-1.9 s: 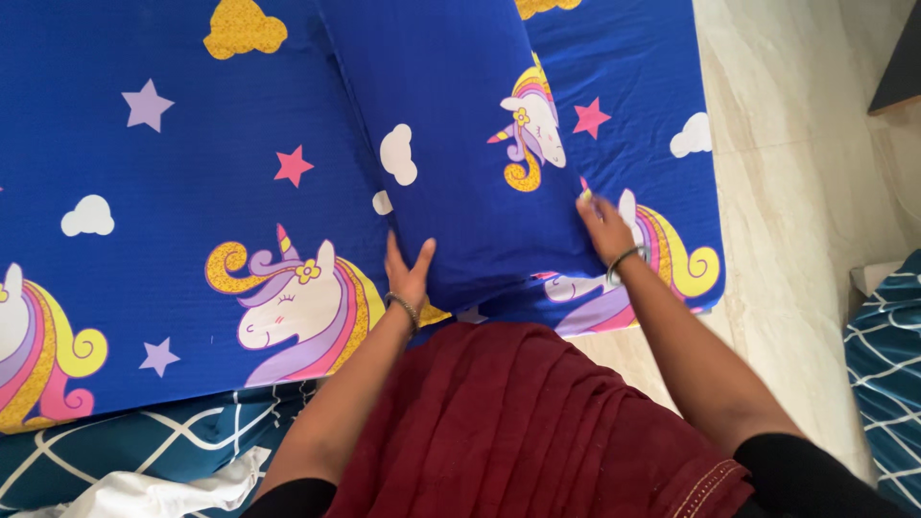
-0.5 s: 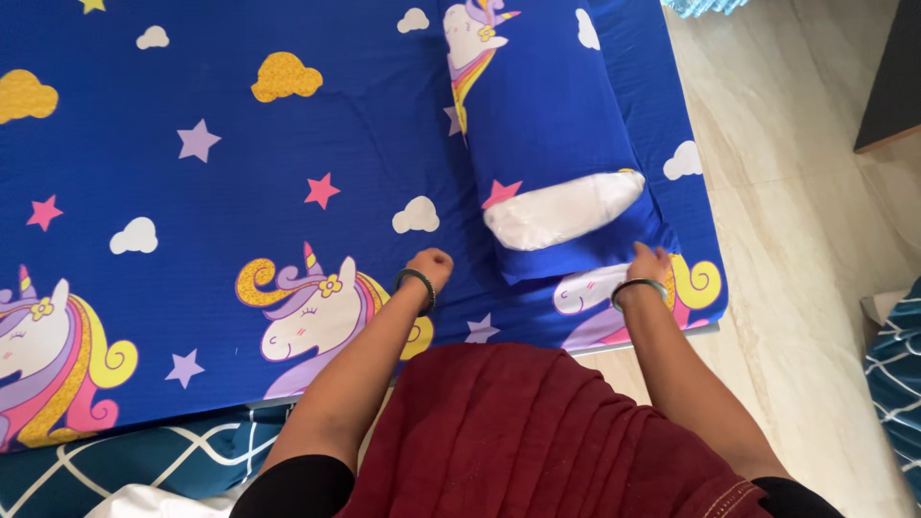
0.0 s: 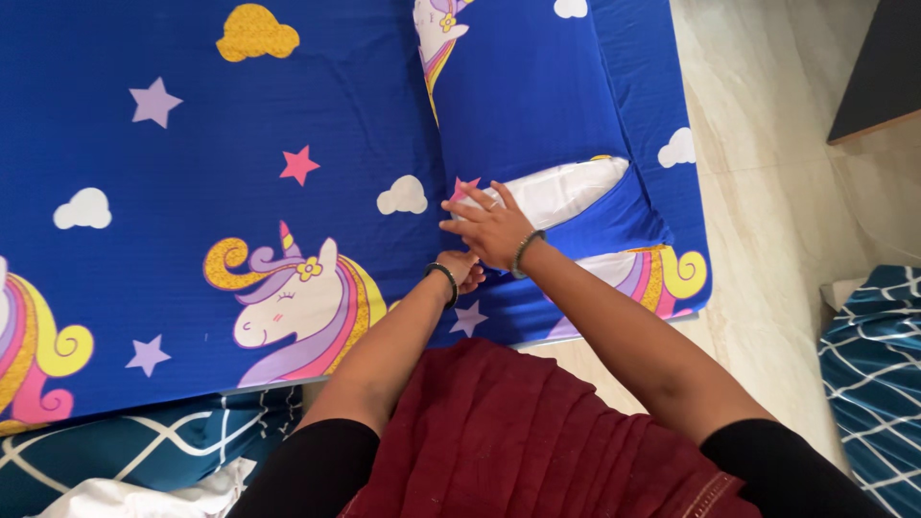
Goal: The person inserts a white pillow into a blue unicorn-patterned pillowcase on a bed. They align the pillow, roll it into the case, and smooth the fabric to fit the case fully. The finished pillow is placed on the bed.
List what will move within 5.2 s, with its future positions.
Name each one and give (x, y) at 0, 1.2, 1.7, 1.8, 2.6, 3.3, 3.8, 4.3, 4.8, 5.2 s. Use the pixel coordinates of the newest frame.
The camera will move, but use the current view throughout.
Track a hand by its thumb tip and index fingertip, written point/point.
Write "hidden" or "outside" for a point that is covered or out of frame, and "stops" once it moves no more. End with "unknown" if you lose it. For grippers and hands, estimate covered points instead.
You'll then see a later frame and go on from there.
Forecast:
pillow in blue unicorn pillowcase: (535, 108) (548, 107) (514, 107) (511, 100) (536, 105) (534, 96) (536, 94) (533, 106) (536, 97) (531, 94)
left hand: (482, 246)/(480, 260) (484, 228)/(484, 241) (436, 210)/(443, 216) (432, 210)/(439, 217) (520, 219)/(520, 209) (519, 198)/(512, 197) (523, 203)/(516, 197) (481, 243)/(475, 214) (479, 215)/(482, 208) (477, 180)/(478, 177)
right hand: (470, 240)/(452, 225) (522, 231)/(514, 225) (490, 230)/(476, 223) (499, 231)/(484, 222) (579, 240)/(577, 225) (567, 175)/(565, 168) (580, 193)/(584, 185) (621, 210)/(623, 188) (620, 180)/(622, 181) (620, 153)/(624, 158)

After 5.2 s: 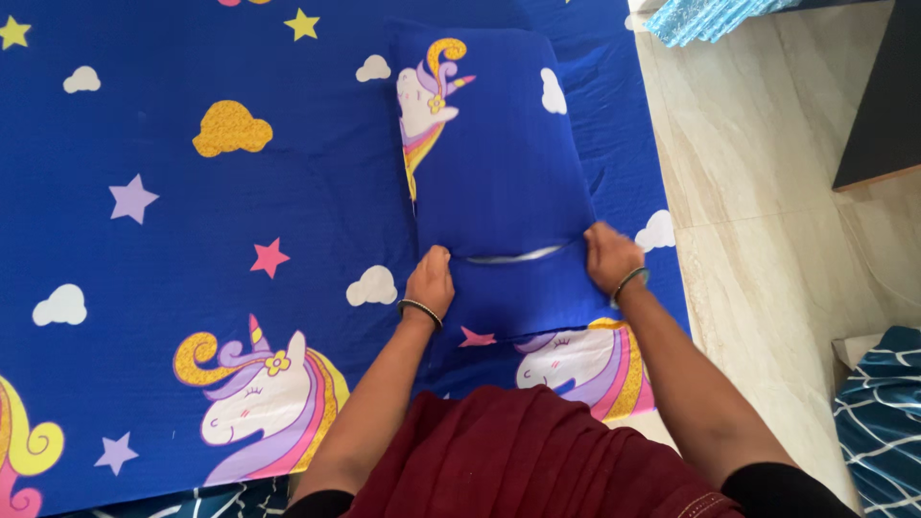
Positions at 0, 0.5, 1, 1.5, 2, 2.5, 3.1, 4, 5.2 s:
pillow in blue unicorn pillowcase: (497, 180) (498, 186) (494, 193) (393, 200) (335, 263) (337, 285) (348, 298) (351, 296) (347, 271)
left hand: (446, 262)/(448, 259) (443, 262)/(439, 261) (442, 238)/(426, 240) (390, 279)/(357, 291) (414, 373)/(400, 338) (343, 373)/(303, 340) (291, 382)/(270, 378) (287, 379)/(292, 383) (281, 277)/(262, 271)
right hand: (587, 234)/(592, 237) (579, 251)/(587, 247) (576, 246)/(602, 240) (495, 247)/(485, 236) (399, 255)/(394, 247) (316, 326)/(314, 270) (339, 325)/(333, 270) (290, 374)/(283, 326) (318, 196)/(329, 147)

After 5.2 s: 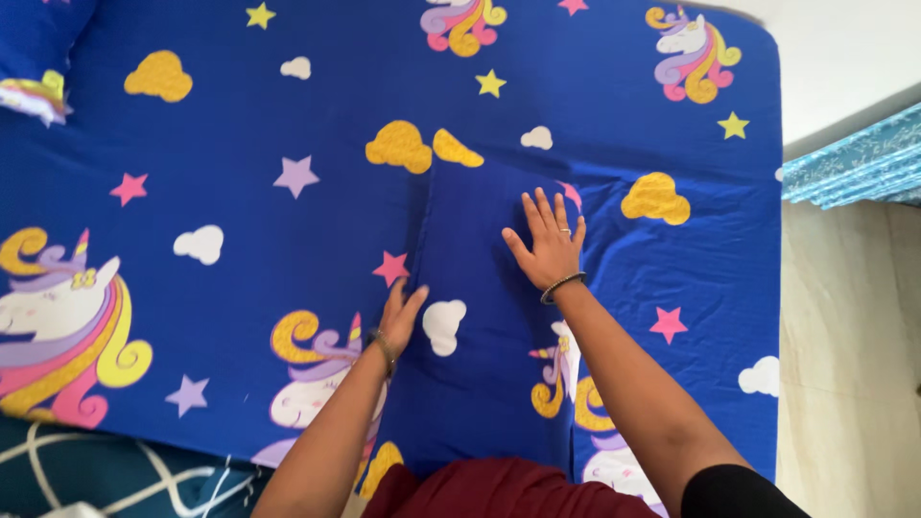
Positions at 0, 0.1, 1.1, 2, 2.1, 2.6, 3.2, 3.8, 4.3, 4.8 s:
pillow in blue unicorn pillowcase: (492, 309) (501, 303) (506, 301) (511, 296) (512, 306) (504, 305) (504, 301) (519, 330) (572, 310) (556, 336)
left hand: (430, 292)/(406, 278) (455, 251)/(420, 235) (508, 194)/(482, 170) (518, 219)/(502, 185) (518, 232)/(503, 196) (510, 297)/(500, 254) (492, 367)/(477, 321) (477, 401)/(441, 361) (550, 456)/(555, 450) (451, 366)/(441, 352)
right hand: (503, 238)/(526, 199) (501, 231)/(530, 194) (533, 195)/(575, 182) (521, 234)/(550, 205) (525, 249)/(550, 220) (514, 299)/(539, 262) (525, 367)/(545, 322) (570, 356)/(595, 332) (592, 342)/(563, 333) (647, 340)/(673, 321)

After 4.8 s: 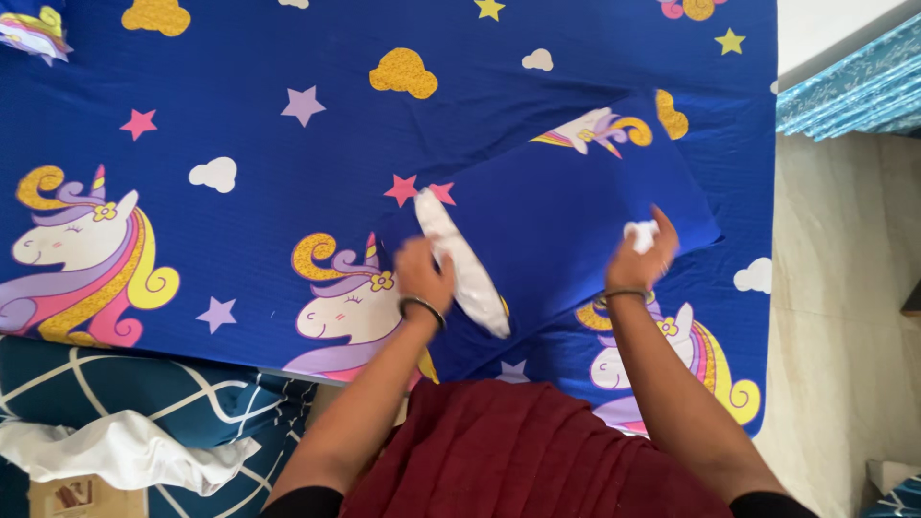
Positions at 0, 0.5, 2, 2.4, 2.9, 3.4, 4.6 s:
left hand: (447, 258)/(438, 245) (420, 231)/(401, 235) (433, 214)/(435, 226) (439, 222)/(441, 222) (446, 288)/(433, 297) (471, 284)/(467, 296) (473, 270)/(472, 280)
right hand: (628, 231)/(651, 212) (447, 246)/(451, 204) (462, 301)/(450, 262) (459, 312)/(445, 282) (466, 316)/(452, 288) (484, 327)/(478, 309) (488, 309)/(505, 312)

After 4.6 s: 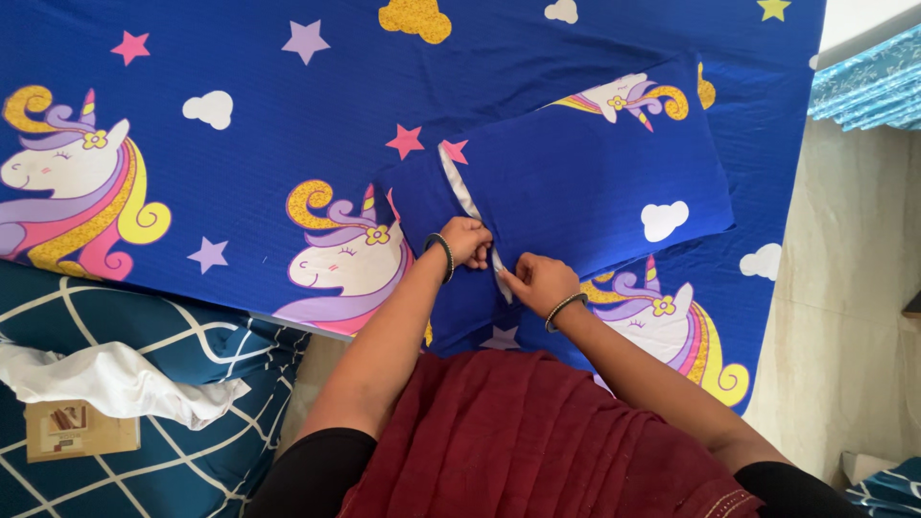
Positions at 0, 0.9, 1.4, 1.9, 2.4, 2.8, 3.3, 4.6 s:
left hand: (490, 234)/(489, 244) (499, 261)/(506, 262) (502, 232)/(489, 244) (453, 167)/(444, 189) (465, 175)/(474, 176) (457, 159)/(465, 171) (458, 149)/(444, 150) (480, 226)/(469, 242)
right hand: (504, 274)/(521, 279) (501, 294)/(507, 290) (497, 290)/(504, 278) (470, 187)/(491, 180) (453, 168)/(461, 170) (464, 190)/(467, 184) (469, 212)/(461, 197) (507, 245)/(512, 242)

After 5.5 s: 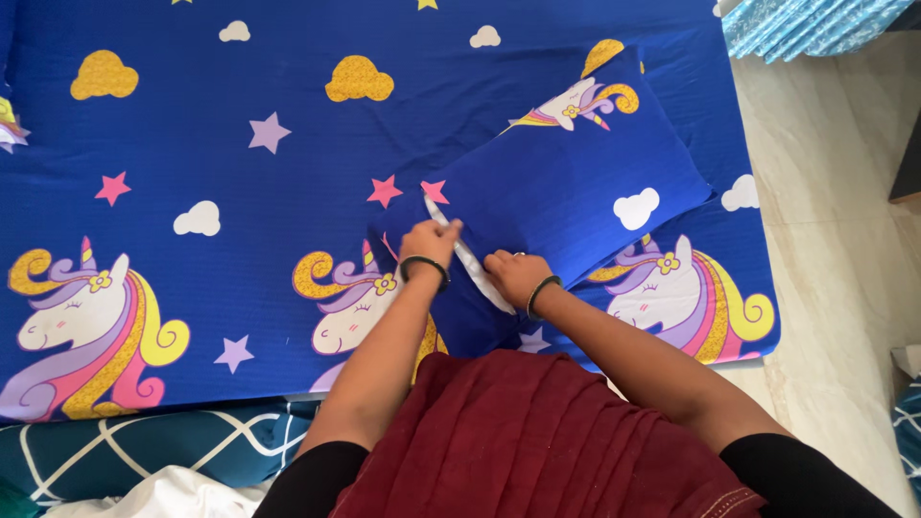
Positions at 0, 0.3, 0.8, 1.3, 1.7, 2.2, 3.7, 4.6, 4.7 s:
left hand: (459, 226)/(444, 244) (475, 250)/(456, 275) (469, 271)/(455, 284) (471, 240)/(472, 259) (488, 245)/(500, 252) (468, 249)/(470, 258) (445, 201)/(449, 212) (473, 274)/(457, 292) (475, 272)/(454, 281)
right hand: (490, 274)/(494, 269) (508, 290)/(527, 289) (522, 295)/(527, 292) (510, 262)/(517, 260) (503, 282)/(509, 277) (497, 294)/(501, 287) (450, 225)/(451, 222) (492, 269)/(506, 265) (492, 270)/(504, 267)

